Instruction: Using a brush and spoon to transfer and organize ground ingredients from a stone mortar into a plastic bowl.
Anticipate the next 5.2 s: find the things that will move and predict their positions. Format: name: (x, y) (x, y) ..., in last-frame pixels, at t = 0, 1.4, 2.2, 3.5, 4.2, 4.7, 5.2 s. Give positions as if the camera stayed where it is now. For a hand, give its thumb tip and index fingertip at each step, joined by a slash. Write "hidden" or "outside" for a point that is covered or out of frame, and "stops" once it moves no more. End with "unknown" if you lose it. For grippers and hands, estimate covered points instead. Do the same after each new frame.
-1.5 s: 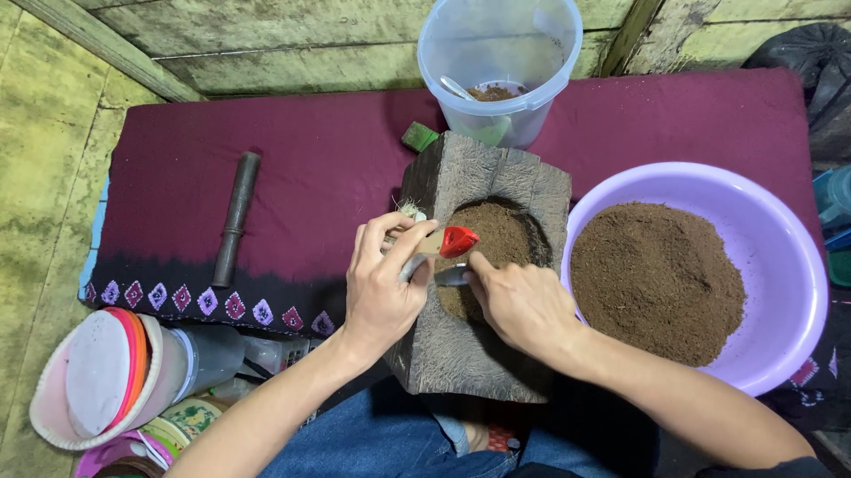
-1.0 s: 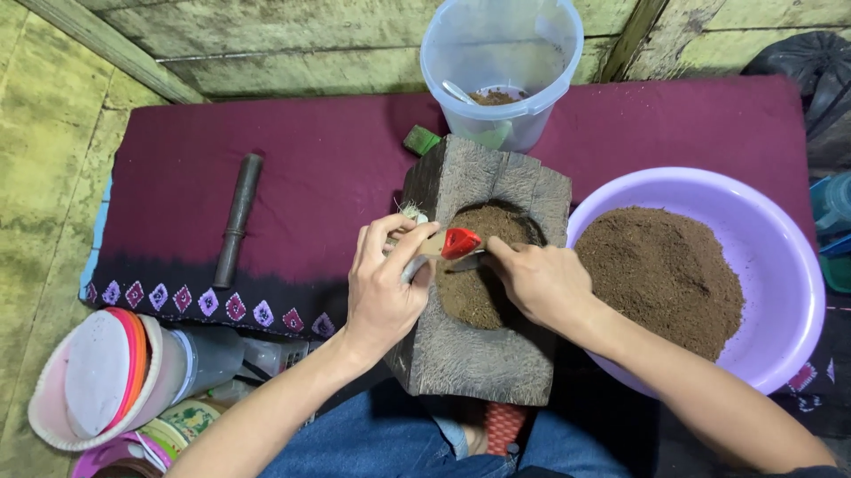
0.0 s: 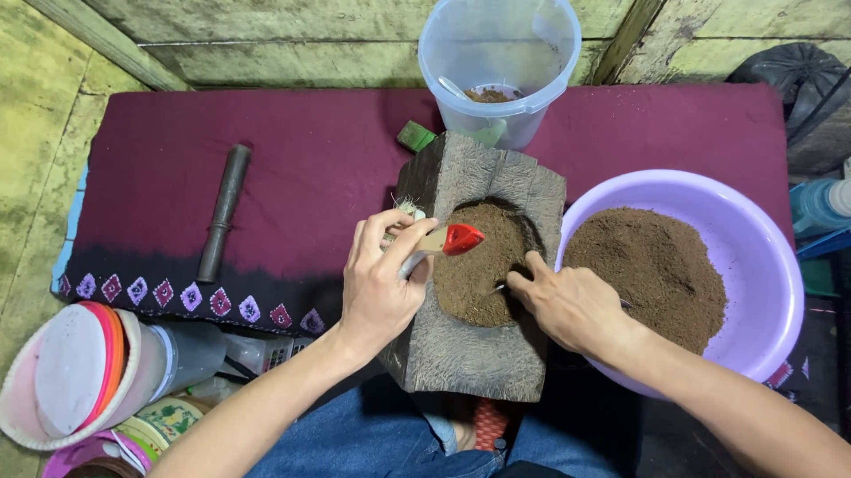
red-tipped wooden paintbrush: (429, 238) (535, 255) (548, 262) (507, 247) (510, 250) (507, 250) (482, 249)
metal spoon: (513, 285) (631, 277) (663, 292) (604, 271) (596, 283) (594, 280) (601, 308)
left hand: (428, 251)/(433, 225) (530, 280)/(519, 276) (553, 286)/(541, 289) (515, 270)/(497, 277) (521, 276)/(495, 284) (516, 277)/(493, 283) (500, 260)/(498, 254)
right hand: (529, 292)/(523, 285) (633, 279)/(652, 291) (672, 307)/(674, 294) (605, 283)/(608, 263) (605, 289)/(602, 279) (609, 283)/(602, 282) (620, 309)/(610, 311)

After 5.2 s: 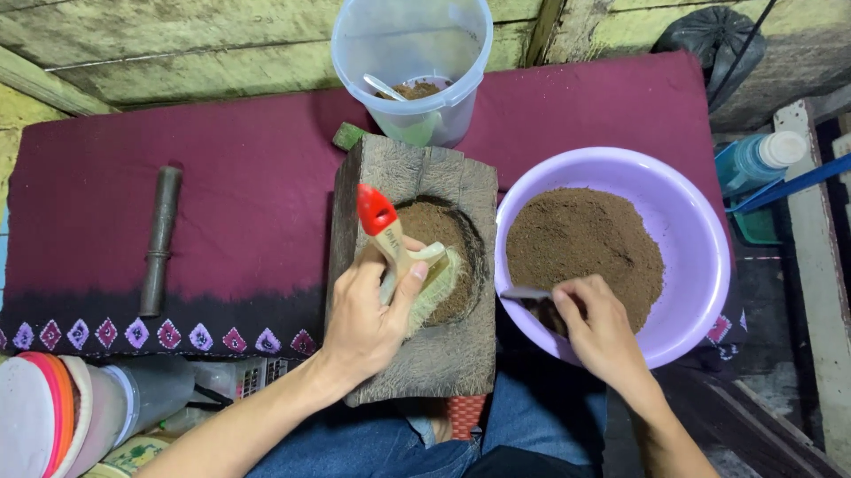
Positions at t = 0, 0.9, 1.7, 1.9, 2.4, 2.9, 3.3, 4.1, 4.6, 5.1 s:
red-tipped wooden paintbrush: (402, 258) (305, 238) (348, 268) (347, 270) (345, 272) (345, 272) (348, 271) (381, 256) (460, 260) (454, 225)
metal spoon: (543, 293) (408, 275) (459, 271) (455, 274) (449, 281) (449, 285) (447, 288) (456, 282) (593, 259) (637, 239)
left hand: (418, 267)/(421, 259) (317, 242)/(314, 231) (358, 264)/(361, 255) (357, 264)/(361, 257) (357, 265)/(361, 256) (356, 265)/(363, 256) (356, 264)/(362, 255) (391, 294)/(391, 276) (464, 282)/(459, 290) (466, 240)/(460, 222)
right hand: (560, 293)/(553, 295) (432, 277)/(415, 277) (485, 271)/(477, 265) (484, 274)/(470, 262) (469, 273)/(454, 264) (463, 278)/(457, 272) (460, 289)/(467, 281) (459, 288)/(487, 282) (597, 259)/(609, 279) (650, 250)/(655, 239)

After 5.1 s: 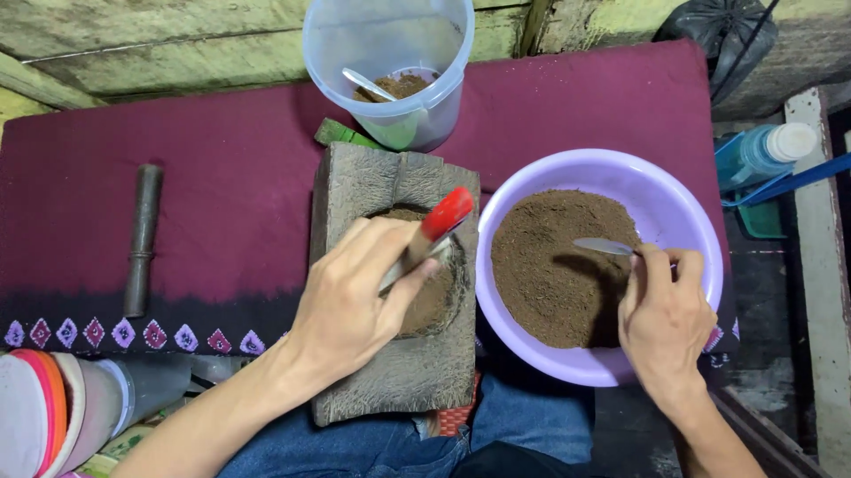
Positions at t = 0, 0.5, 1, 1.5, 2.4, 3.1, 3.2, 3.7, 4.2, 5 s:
red-tipped wooden paintbrush: (419, 250) (269, 260) (308, 272) (321, 277) (322, 279) (323, 279) (322, 279) (324, 281) (323, 280) (321, 298)
metal spoon: (625, 250) (424, 237) (388, 285) (412, 296) (442, 237) (435, 293) (431, 294) (423, 296) (420, 298) (443, 290)
left hand: (433, 265)/(425, 246) (284, 255)/(269, 243) (318, 280)/(317, 265) (326, 283)/(330, 272) (324, 288)/(328, 275) (324, 289)/(327, 275) (322, 289)/(327, 275) (322, 289)/(327, 275) (321, 289)/(327, 275) (319, 341)/(324, 324)
right hand: (637, 262)/(643, 250) (454, 259)/(442, 239) (410, 292)/(400, 283) (437, 299)/(425, 295) (481, 248)/(451, 229) (458, 303)/(453, 285) (452, 306)/(455, 291) (436, 297)/(463, 296) (434, 299)/(462, 304) (448, 295)/(454, 287)

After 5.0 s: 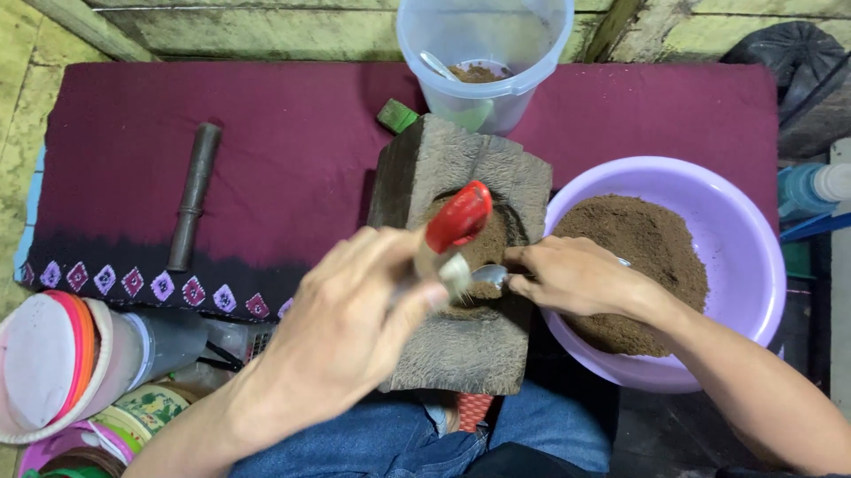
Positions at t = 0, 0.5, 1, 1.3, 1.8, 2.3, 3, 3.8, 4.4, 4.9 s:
red-tipped wooden paintbrush: (439, 252) (524, 254) (545, 221) (492, 199) (404, 203) (406, 214) (398, 213) (404, 215) stops
metal spoon: (505, 276) (650, 279) (644, 277) (523, 265) (457, 223) (463, 247) (445, 277) (461, 266) (464, 272) (469, 247)
left hand: (438, 292)/(434, 279) (521, 285)/(516, 277) (498, 235)/(558, 198) (451, 198)/(491, 173) (404, 216)/(408, 197) (406, 229)/(422, 207) (407, 224)/(412, 210) stops
right hand: (512, 280)/(515, 275) (654, 284)/(653, 301) (669, 307)/(661, 270) (543, 281)/(532, 253) (470, 238)/(467, 242) (483, 266)/(484, 252) (459, 282)/(469, 285) (497, 270)/(472, 258) (501, 272)/(482, 268) (499, 262)/(491, 258)

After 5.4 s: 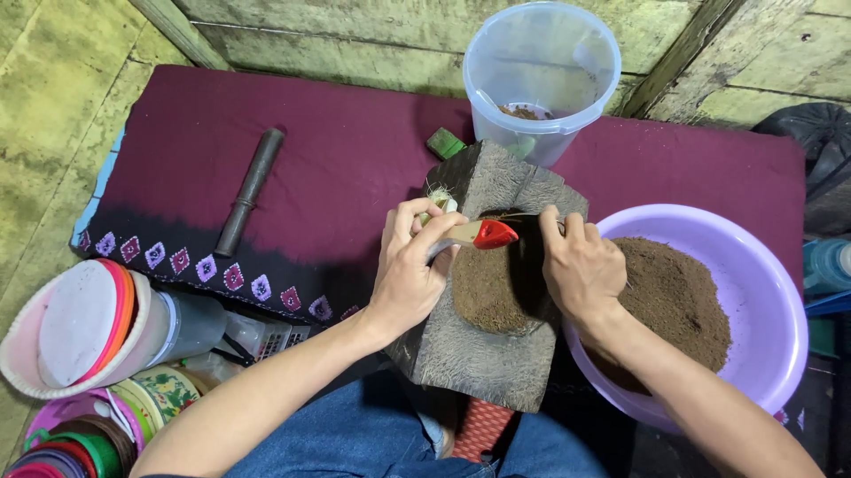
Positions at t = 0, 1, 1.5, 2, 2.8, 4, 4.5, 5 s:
metal spoon: (535, 216) (556, 250) (558, 260) (554, 253) (551, 247) (545, 242) (549, 253) (551, 256)
right hand: (563, 235)/(557, 215) (566, 266)/(546, 233) (561, 276)/(542, 243) (555, 269)/(536, 236) (554, 261)/(535, 231) (548, 257)/(531, 223) (556, 273)/(540, 239) (553, 273)/(543, 241)

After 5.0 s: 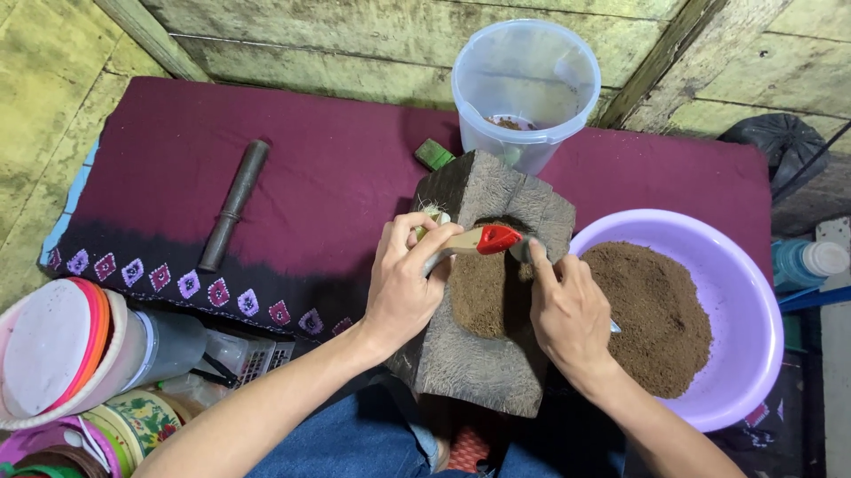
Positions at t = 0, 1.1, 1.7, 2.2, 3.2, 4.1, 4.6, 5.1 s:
metal spoon: (543, 262) (536, 255) (511, 267) (505, 267) hidden (478, 270) (480, 271) (482, 261)
right hand: (545, 278)/(535, 248) (531, 282)/(536, 243) (508, 295)/(513, 257) (510, 296)/(507, 261) (524, 252)/(524, 248) (485, 290)/(492, 285) (498, 280)/(490, 273) (502, 270)/(505, 264)

